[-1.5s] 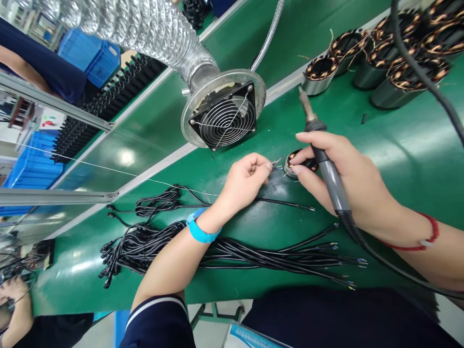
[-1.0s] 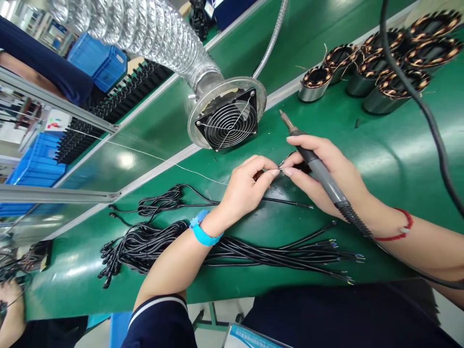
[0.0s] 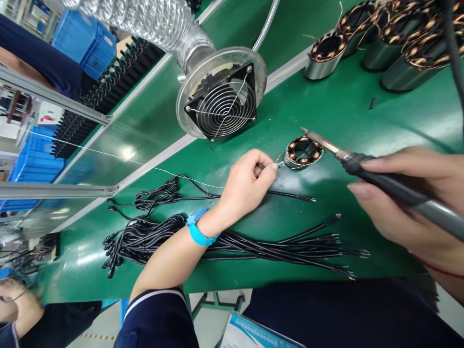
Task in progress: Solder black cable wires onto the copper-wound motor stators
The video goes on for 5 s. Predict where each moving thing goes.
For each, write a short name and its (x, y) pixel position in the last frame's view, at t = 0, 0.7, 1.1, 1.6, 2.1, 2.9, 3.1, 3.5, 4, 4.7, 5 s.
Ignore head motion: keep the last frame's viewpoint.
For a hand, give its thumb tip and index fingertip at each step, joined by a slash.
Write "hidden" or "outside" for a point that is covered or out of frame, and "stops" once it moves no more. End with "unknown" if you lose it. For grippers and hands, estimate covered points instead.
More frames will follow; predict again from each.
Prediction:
soldering iron: (395, 189) (377, 206) (377, 209) (379, 208) (354, 155) (320, 164) (323, 164) (320, 162) (311, 162) (370, 209) (361, 211)
copper-wound motor stator: (304, 153) (304, 153) (304, 153) (304, 153) (301, 153) (296, 153) (297, 152) (296, 153) (291, 154) (299, 152) (299, 152)
thin silver solder wire: (145, 165) (156, 173) (156, 173) (156, 172) (151, 172) (144, 167) (142, 148) (142, 157) (147, 161) (154, 165) (157, 167)
left hand: (276, 167)/(271, 173) (277, 168)/(270, 175) (278, 168)/(270, 174) (278, 168)/(270, 174) (276, 166)/(269, 172) (278, 165)/(276, 172) (283, 170)/(283, 174) (269, 167)/(272, 173) stops
right hand: (344, 184)/(350, 172) (334, 198)/(335, 196) (336, 202)/(337, 201) (335, 200)/(335, 196) (305, 154)/(288, 128) (292, 165)/(282, 142) (292, 166)/(282, 142) (301, 164)/(279, 140) (294, 162)/(274, 144) (347, 204)/(338, 184) (320, 202)/(323, 201)

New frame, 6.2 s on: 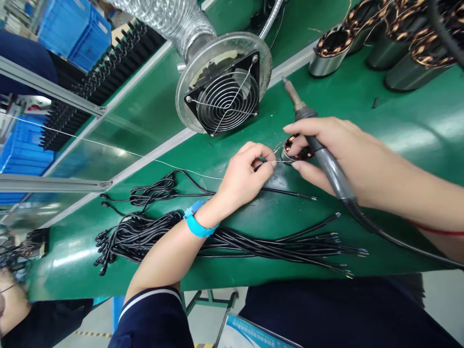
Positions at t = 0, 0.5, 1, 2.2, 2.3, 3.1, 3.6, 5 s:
soldering iron: (323, 157) (317, 166) (324, 165) (314, 173) (315, 173) (332, 160) (316, 171) (336, 148)
copper-wound motor stator: (298, 149) (290, 155) (299, 163) (293, 163) (293, 163) (300, 163) (293, 163) (271, 153)
thin silver solder wire: (145, 158) (136, 165) (139, 169) (131, 172) (133, 171) (136, 168) (129, 165) (113, 156)
left hand: (271, 163)/(273, 166) (281, 164)/(266, 171) (290, 159)/(274, 169) (272, 166)/(267, 170) (272, 166)/(266, 171) (278, 156)/(275, 170) (274, 167)/(267, 172) (244, 144)/(241, 152)
right hand: (296, 157)/(281, 132) (296, 167)/(278, 156) (293, 171)/(281, 150) (288, 166)/(278, 152) (288, 166)/(278, 152) (300, 161)/(288, 141) (293, 169)/(278, 158) (298, 151)/(298, 121)

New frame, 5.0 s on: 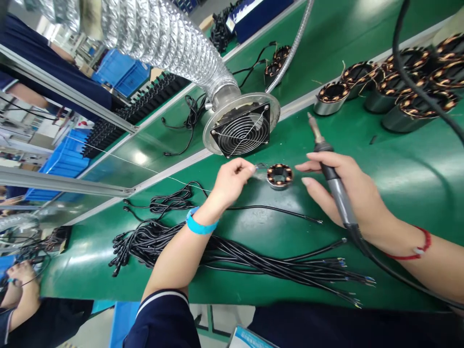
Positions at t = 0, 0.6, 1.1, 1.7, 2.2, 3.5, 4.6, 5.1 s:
soldering iron: (334, 180) (318, 197) (314, 206) outside (336, 200) (324, 191) (327, 194) (374, 184)
copper-wound motor stator: (279, 177) (248, 165) stops
copper-wound motor stator: (413, 111) (413, 111) (413, 111) (411, 109) (313, 191) (305, 189) (306, 187) (312, 182)
thin silver solder wire: (152, 171) (149, 194) (152, 186) (156, 179) (144, 172) (155, 174) (158, 173) (157, 159)
left hand: (256, 168)/(253, 174) (293, 193)/(279, 171) (292, 181)/(283, 184) (283, 202)/(282, 201) (284, 191)/(278, 193) (289, 187)/(284, 196) (298, 191)/(292, 199) (294, 207)/(285, 208)
right hand: (303, 178)/(301, 156) (291, 195)/(285, 174) (290, 192)/(280, 183) (440, 127)/(416, 115) (313, 198)/(305, 186) (301, 195)/(293, 173) (305, 195)/(293, 173) (329, 183)/(325, 159)

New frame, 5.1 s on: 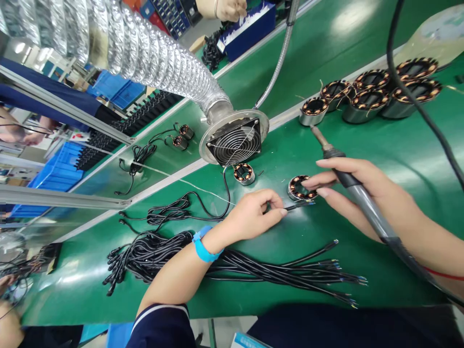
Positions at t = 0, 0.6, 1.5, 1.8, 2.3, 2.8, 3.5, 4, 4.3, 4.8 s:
soldering iron: (355, 189) (335, 191) (352, 187) (363, 208) (356, 208) (355, 208) (348, 203) (336, 181) (323, 189) (314, 189)
thin silver solder wire: (156, 171) (147, 189) (155, 192) (165, 194) (173, 193) (174, 194) (175, 195) (172, 194) (168, 194) (168, 184)
left hand: (288, 212)/(280, 213) (280, 195)/(282, 211) (278, 189)/(273, 194) (280, 187)/(276, 192) stops
right hand: (317, 189)/(311, 167) (294, 198)/(296, 171) (323, 186)/(315, 166) (337, 207)/(343, 204) (331, 209)/(333, 205) (335, 210)/(335, 205) (324, 205)/(325, 195) (301, 186)/(293, 161) (294, 188)/(287, 164) (287, 188)/(281, 166)

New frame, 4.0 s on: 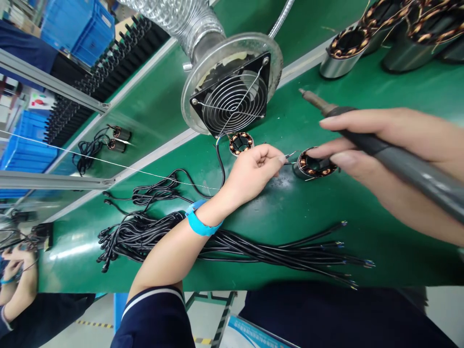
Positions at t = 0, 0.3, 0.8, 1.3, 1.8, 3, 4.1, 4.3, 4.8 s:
soldering iron: (381, 151) (351, 163) (340, 163) (397, 165) (406, 220) (374, 177) (358, 172) (359, 177) (360, 177)
thin silver solder wire: (149, 173) (143, 173) (140, 160) (144, 169) (152, 166) (148, 165) (143, 165) (146, 145) (150, 151)
left hand: (286, 159)/(282, 164) (287, 157)/(281, 166) (287, 161)/(282, 167) (287, 174)/(285, 178) (292, 173)/(285, 177) (290, 171)/(284, 174) (292, 172)/(292, 180) (300, 172)/(296, 179) (287, 175)/(292, 185)
right hand: (323, 159)/(313, 124) (307, 163)/(303, 129) (298, 162)/(297, 131) (348, 163)/(344, 131) (365, 218)/(366, 210) (325, 170)/(316, 133) (308, 173)/(315, 134) (307, 176)/(316, 137) (309, 174)/(312, 141)

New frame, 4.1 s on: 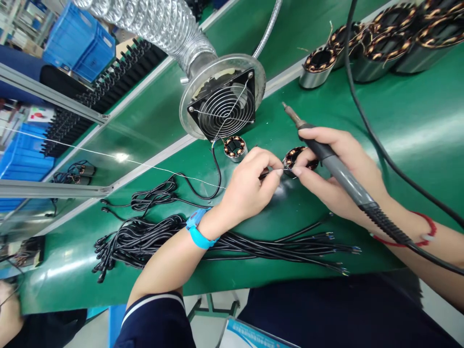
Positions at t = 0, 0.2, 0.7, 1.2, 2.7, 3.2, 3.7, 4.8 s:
soldering iron: (334, 164) (334, 168) (334, 168) (326, 172) hidden (367, 173) (335, 165) (325, 176)
copper-wound motor stator: (299, 161) (299, 162) (299, 161) (298, 162) (302, 162) (302, 162) (298, 161) (295, 177)
coiled black cable: (145, 201) (145, 201) (147, 201) (148, 200) (156, 199) (153, 200) (146, 201) (155, 194)
thin silver solder wire: (145, 166) (149, 148) (152, 153) (149, 160) (163, 174) (158, 171) (145, 170) (156, 176)
left hand: (280, 169)/(281, 175) (286, 168)/(284, 174) (276, 172)/(280, 180) (271, 175)/(274, 179) (280, 176)/(276, 177) (280, 176)/(277, 176) (281, 175)/(274, 171) (280, 172)/(277, 182)
right hand: (294, 169)/(295, 134) (293, 171)/(296, 136) (294, 170)/(293, 140) (300, 172)/(287, 146) unknown

